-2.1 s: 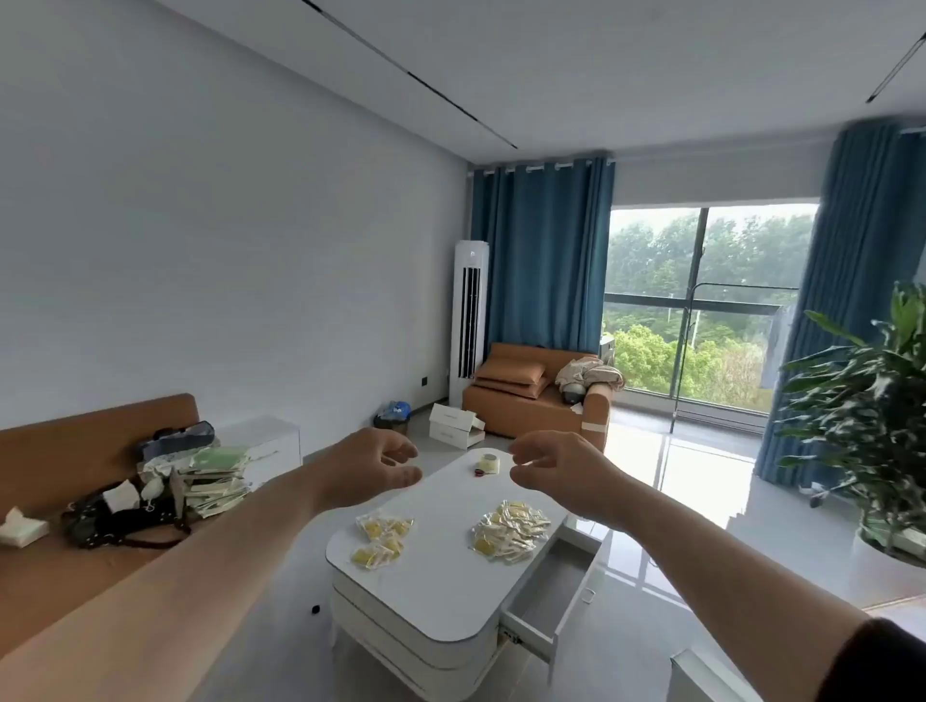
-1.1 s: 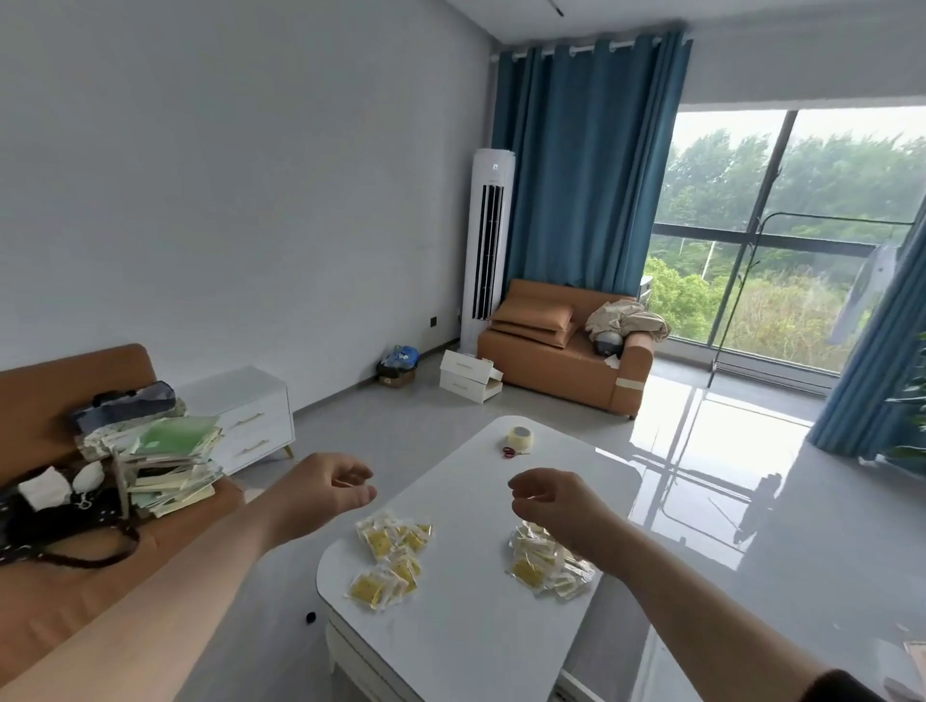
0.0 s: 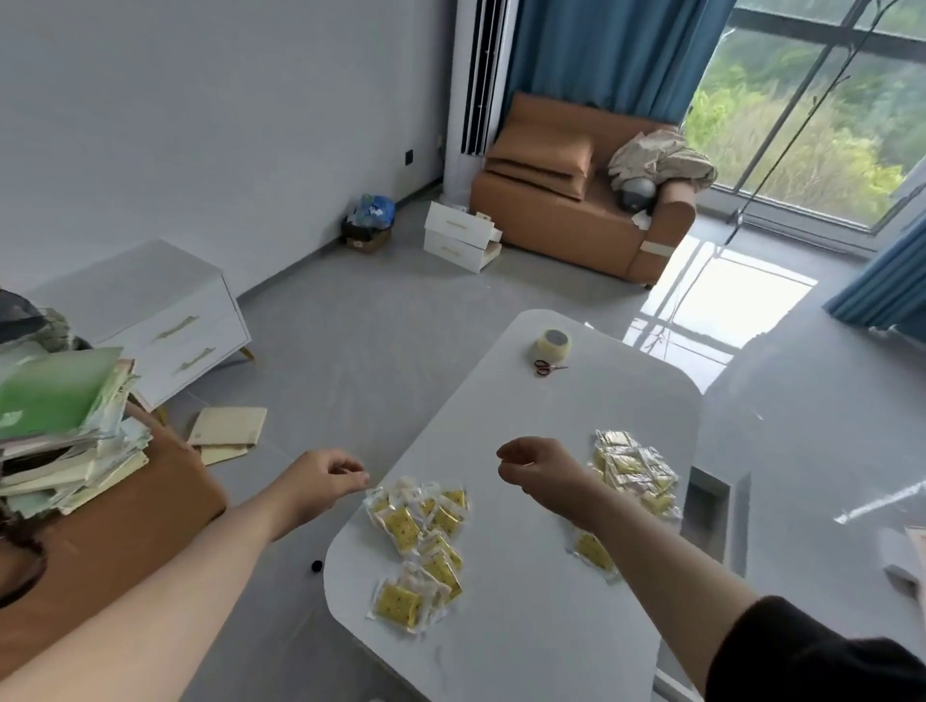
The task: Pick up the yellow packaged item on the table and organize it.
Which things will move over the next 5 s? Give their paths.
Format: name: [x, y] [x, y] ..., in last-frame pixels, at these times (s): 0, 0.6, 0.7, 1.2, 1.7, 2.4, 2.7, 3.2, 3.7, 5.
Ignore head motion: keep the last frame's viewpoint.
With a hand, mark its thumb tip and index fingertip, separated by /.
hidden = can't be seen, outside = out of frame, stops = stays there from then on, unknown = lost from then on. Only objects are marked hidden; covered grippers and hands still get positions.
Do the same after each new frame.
stack of yellow packets: [398, 604] [398, 604] [398, 604] [404, 607] [407, 595] [349, 569] [368, 576] [407, 597] [411, 589] [403, 493]
stack of yellow packets: [401, 527] [401, 527] [401, 527] [401, 527] [401, 527] [394, 520] [403, 513] [460, 541] [446, 570] [471, 481]
left hand: [367, 479]/[366, 476] [382, 522]/[382, 518] [390, 539]/[390, 531] [392, 640]/[403, 587] [396, 628]/[390, 599] [357, 580]/[347, 564] [375, 584]/[366, 574] [414, 598]/[408, 612] [419, 594]/[410, 601] [403, 500]/[402, 486]
right hand: [503, 469]/[497, 455] [449, 503]/[447, 496] [445, 516]/[442, 509] [435, 539]/[434, 535] [418, 531]/[418, 524] [392, 524]/[406, 507] [404, 518]/[410, 511] [458, 547]/[459, 539] [447, 578]/[449, 575] [467, 489]/[467, 480]

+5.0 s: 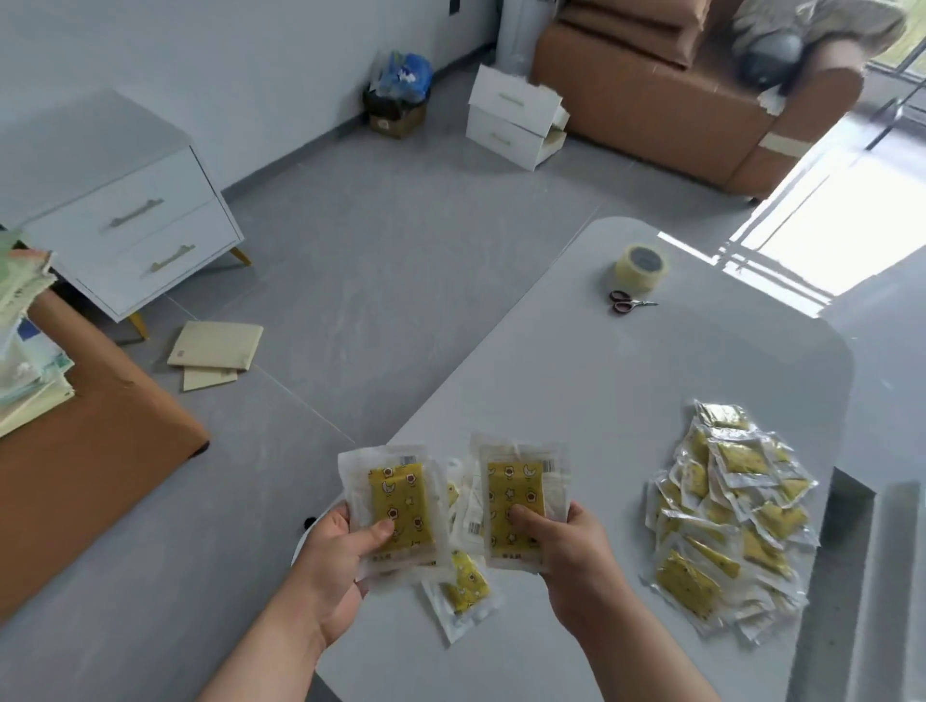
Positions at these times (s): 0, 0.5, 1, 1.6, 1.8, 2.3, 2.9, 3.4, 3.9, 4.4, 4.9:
stack of yellow packets: [398, 510] [438, 467] hidden hidden hidden hidden hidden hidden outside outside outside
stack of yellow packets: [518, 505] [841, 599] hidden hidden hidden hidden hidden hidden outside outside outside
left hand: [394, 528]/[396, 500] [410, 497]/[431, 454] unknown
right hand: [509, 520]/[510, 502] [740, 559]/[717, 498] unknown

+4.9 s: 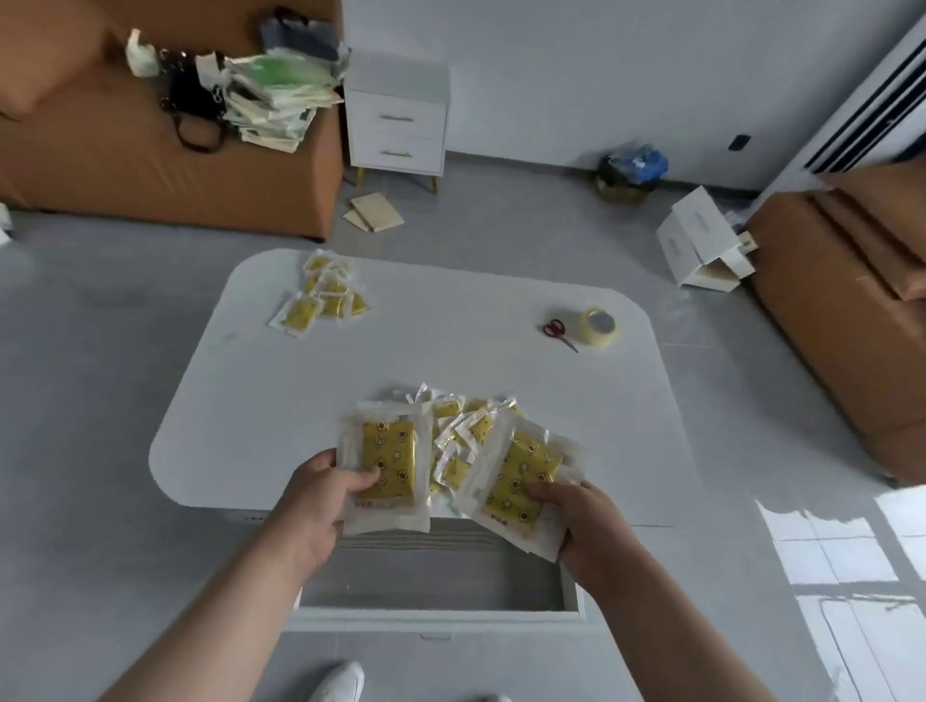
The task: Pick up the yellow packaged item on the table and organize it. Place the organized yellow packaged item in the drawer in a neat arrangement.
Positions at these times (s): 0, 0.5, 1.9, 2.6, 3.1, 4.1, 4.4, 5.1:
stack of yellow packets: [386, 465] [370, 551] [344, 537] stops
stack of yellow packets: [522, 482] [476, 574] [392, 542] [388, 543] [374, 542] stops
left hand: [382, 477]/[380, 455] [375, 560]/[368, 547] [341, 527]/[326, 494] [329, 592]/[345, 537] [329, 561]/[350, 524] [355, 556]/[357, 520] [347, 550]/[354, 517] [345, 550]/[348, 520]
right hand: [520, 497]/[519, 474] [472, 587]/[472, 572] [391, 539]/[397, 531] [391, 579]/[392, 536] [379, 570]/[377, 534] [381, 564]/[385, 530] [382, 556]/[388, 528] [378, 552]/[380, 516]

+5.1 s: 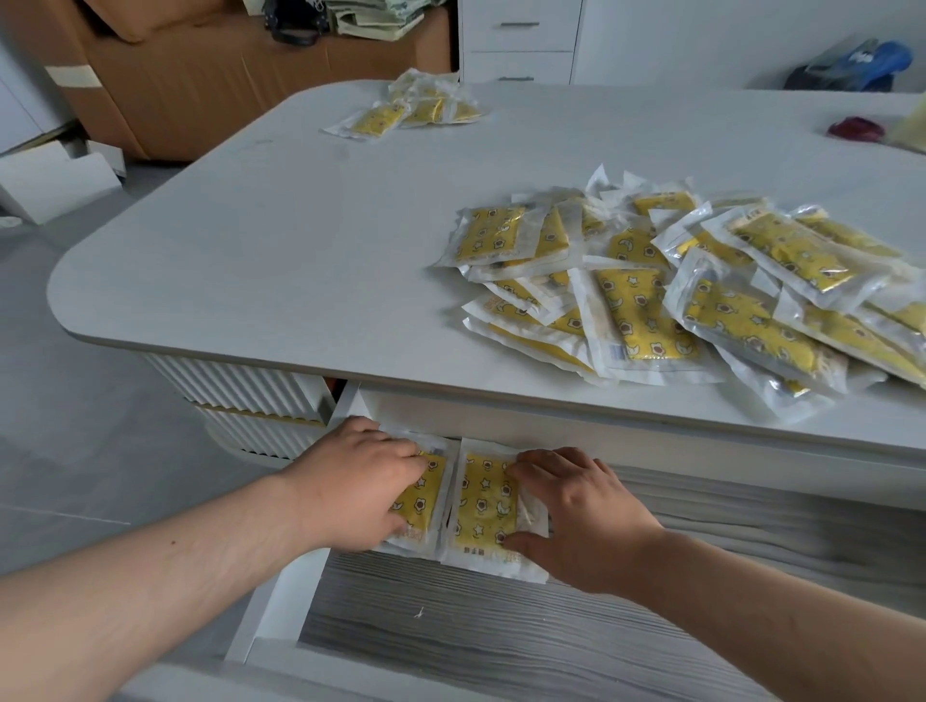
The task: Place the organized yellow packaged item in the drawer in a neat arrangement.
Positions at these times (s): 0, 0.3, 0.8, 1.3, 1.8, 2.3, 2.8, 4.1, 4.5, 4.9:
stack of yellow packets: [489, 508] [490, 513] [488, 484] [488, 484] [488, 484] [488, 484] [488, 484] hidden hidden hidden
left hand: [418, 518]/[431, 459] [425, 518]/[440, 434] [414, 431]/[421, 374] outside/[394, 164] unknown
right hand: [497, 534]/[500, 457] [508, 540]/[498, 450] [540, 511]/[516, 434] [511, 244]/[491, 205] unknown

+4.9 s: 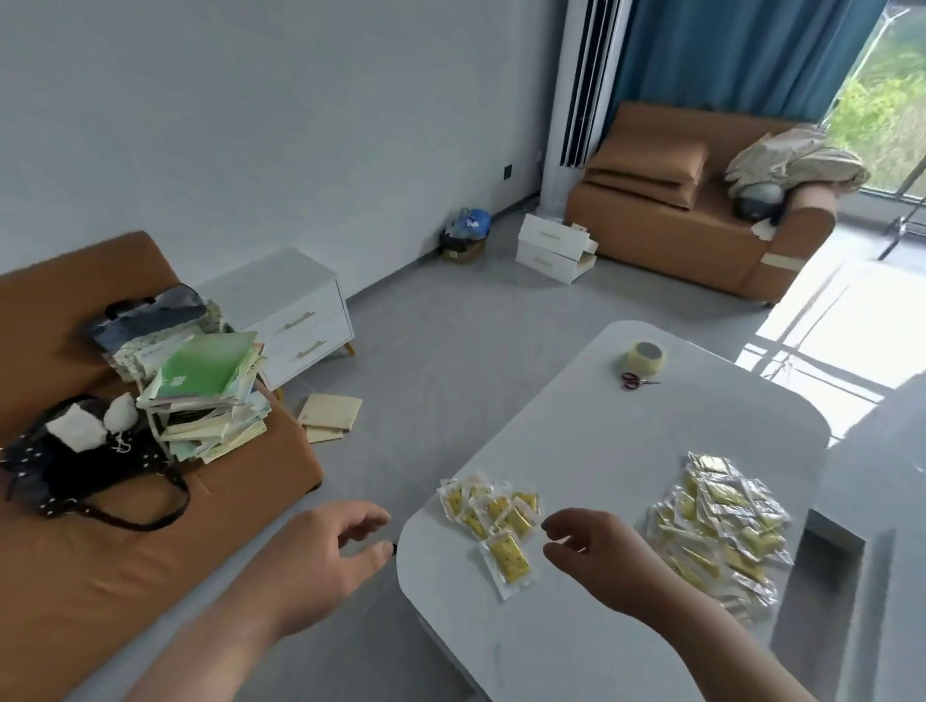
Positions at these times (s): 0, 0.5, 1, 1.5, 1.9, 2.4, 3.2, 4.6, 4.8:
stack of yellow packets: [515, 521] [515, 521] [515, 521] [515, 521] [522, 524] [521, 531] [453, 468] [487, 504] [487, 502]
stack of yellow packets: [508, 559] [508, 559] [508, 559] [506, 556] [517, 568] [542, 592] [501, 516] [553, 566] [553, 568]
left hand: [391, 549]/[393, 525] [421, 412]/[428, 396] [463, 439]/[468, 441] [495, 505]/[499, 503] [522, 527]/[508, 504] [519, 536]/[508, 500] [454, 471]/[456, 464] [458, 543]/[487, 524] [469, 541]/[500, 510]
right hand: [547, 546]/[540, 533] [514, 459]/[517, 455] [503, 509]/[513, 504] [500, 569]/[516, 551] [502, 573]/[529, 571] [539, 595]/[548, 597] [504, 515]/[512, 514] [551, 562]/[559, 561] [552, 563]/[558, 561]

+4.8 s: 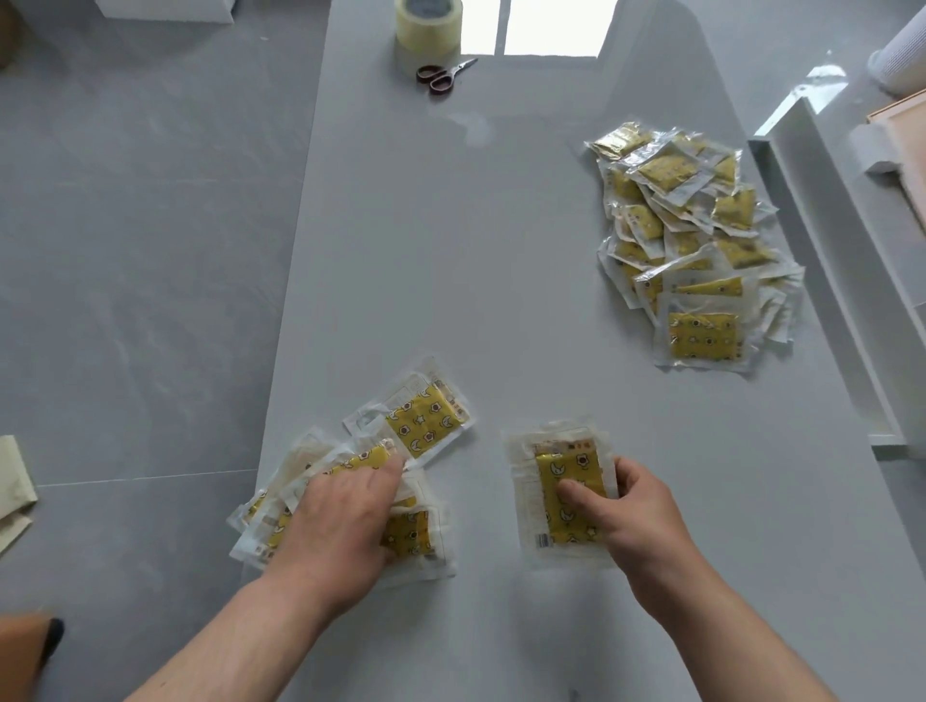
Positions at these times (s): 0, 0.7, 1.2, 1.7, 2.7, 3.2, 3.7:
stack of yellow packets: [569, 494] [711, 465] hidden hidden hidden hidden hidden
left hand: [388, 583]/[399, 469] [312, 454]/[322, 417] unknown
right hand: [561, 486]/[565, 473] [741, 495]/[695, 433] unknown

